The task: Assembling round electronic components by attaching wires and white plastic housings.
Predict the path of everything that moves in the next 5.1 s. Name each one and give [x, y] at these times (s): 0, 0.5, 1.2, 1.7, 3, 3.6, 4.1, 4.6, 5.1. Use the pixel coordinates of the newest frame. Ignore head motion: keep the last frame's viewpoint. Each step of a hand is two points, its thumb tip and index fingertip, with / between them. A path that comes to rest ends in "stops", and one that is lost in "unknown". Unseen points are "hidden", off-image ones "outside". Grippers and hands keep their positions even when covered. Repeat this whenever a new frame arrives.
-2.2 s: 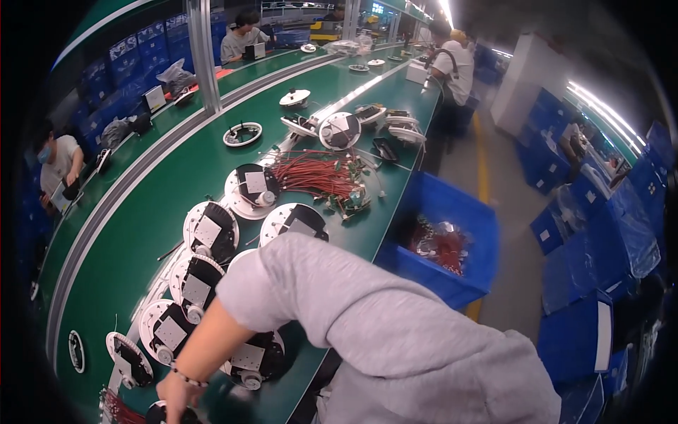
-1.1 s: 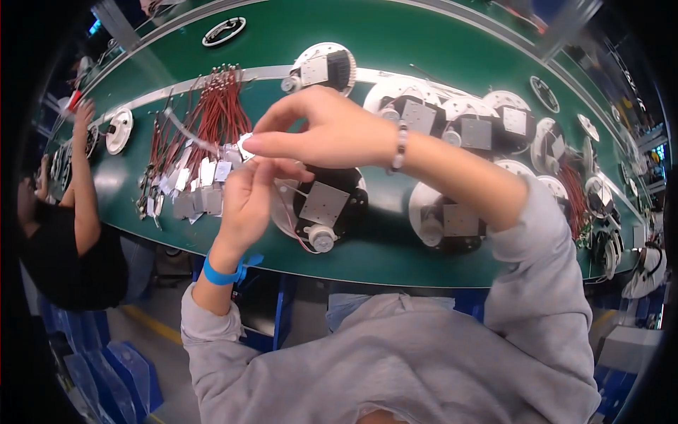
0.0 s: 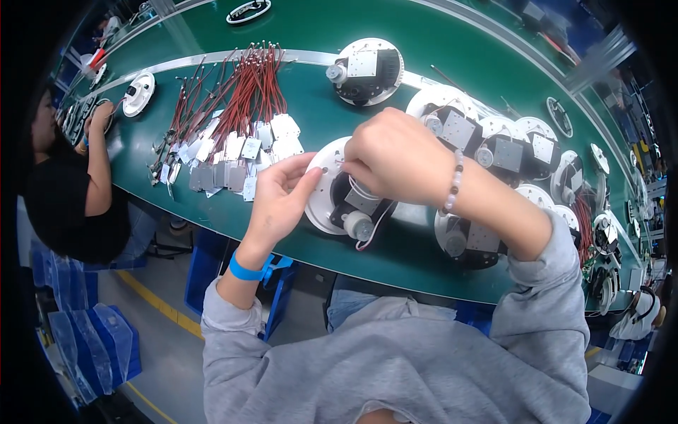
round white housing with black motor plate: [349, 191] [348, 190] [358, 191] [356, 190] [380, 174] [384, 180] [379, 141] stops
round white housing with black motor plate: [599, 157] [599, 157] [599, 157] [599, 157] [599, 157] [599, 157] [599, 157] [559, 130] [554, 92]
left hand: [320, 170]/[323, 158] [314, 164]/[319, 157] [315, 162]/[330, 153] [317, 158]/[329, 149] [282, 98]/[270, 95] [321, 106]/[321, 110] [301, 93]/[300, 71] [290, 98]/[296, 89] [121, 314]/[142, 316]
right hand: [358, 162]/[369, 159] [347, 165]/[363, 165] [347, 156]/[345, 151] [348, 154]/[352, 144] [352, 105]/[360, 122] [349, 120]/[357, 126] [406, 55]/[406, 43] [562, 128]/[561, 125] [568, 88]/[571, 91]

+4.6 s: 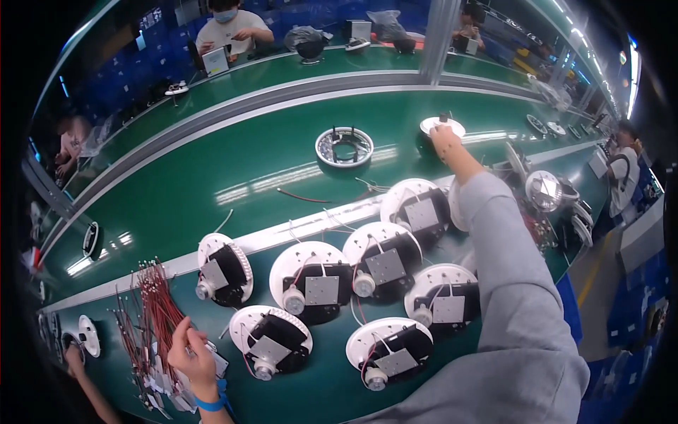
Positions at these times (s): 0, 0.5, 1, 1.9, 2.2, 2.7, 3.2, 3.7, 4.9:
round white housing with black motor plate: [442, 128] [412, 103] [405, 139] [291, 408] [244, 410] outside outside outside [278, 418]
right hand: [440, 139]/[438, 135] [418, 105]/[424, 105] [438, 131]/[439, 118] [380, 342]/[352, 294] [301, 403]/[277, 381] [306, 416]/[235, 404] [299, 414]/[263, 410] outside outside

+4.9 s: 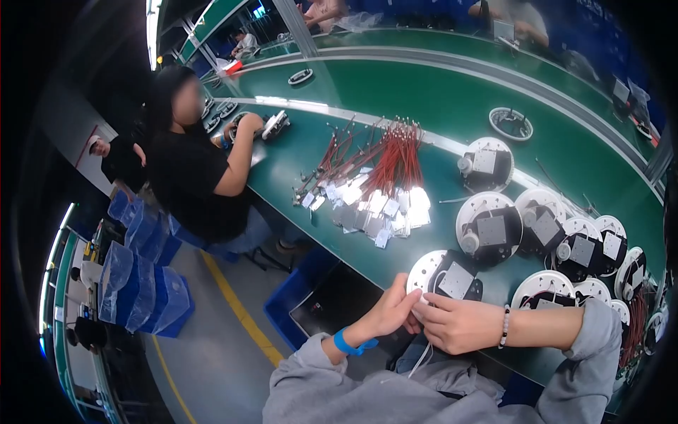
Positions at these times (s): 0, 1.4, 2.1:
round white housing with black motor plate: [443, 283] [460, 290] [457, 294]
left hand: [419, 290]/[416, 286] [434, 293]/[433, 284] [436, 294]/[433, 284]
right hand: [443, 336]/[434, 325] [480, 273]/[482, 269] [473, 276]/[474, 273]

